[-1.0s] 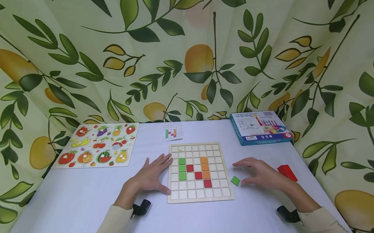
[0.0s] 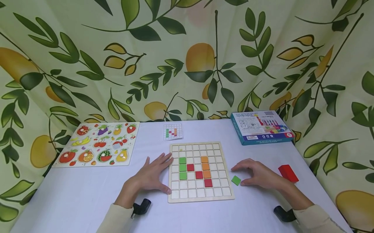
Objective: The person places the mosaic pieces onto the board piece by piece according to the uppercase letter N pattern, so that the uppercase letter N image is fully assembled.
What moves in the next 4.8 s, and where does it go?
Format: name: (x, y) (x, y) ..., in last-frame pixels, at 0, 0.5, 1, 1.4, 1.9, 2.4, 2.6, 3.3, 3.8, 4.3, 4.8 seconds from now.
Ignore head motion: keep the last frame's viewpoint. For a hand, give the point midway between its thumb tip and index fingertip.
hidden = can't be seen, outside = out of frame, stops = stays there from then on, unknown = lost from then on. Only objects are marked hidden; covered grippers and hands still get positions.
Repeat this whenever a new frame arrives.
green square mosaic tile: (236, 180) (236, 180) (236, 181) (236, 182) (238, 170) (226, 166) (218, 167) (187, 174) (183, 182) stops
right hand: (237, 179) (237, 182) (236, 183) (238, 184) (241, 173) (229, 169) (220, 170) (190, 180) (185, 188) stops

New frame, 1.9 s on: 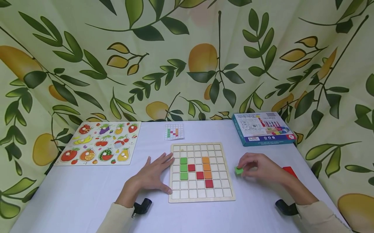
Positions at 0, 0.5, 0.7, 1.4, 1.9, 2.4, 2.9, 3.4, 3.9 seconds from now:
green square mosaic tile: (239, 171) (227, 167) (219, 168) (188, 175) (184, 183) stops
right hand: (242, 174) (230, 170) (221, 171) (191, 181) (186, 189) (185, 191) (185, 190) (189, 186) (210, 173)

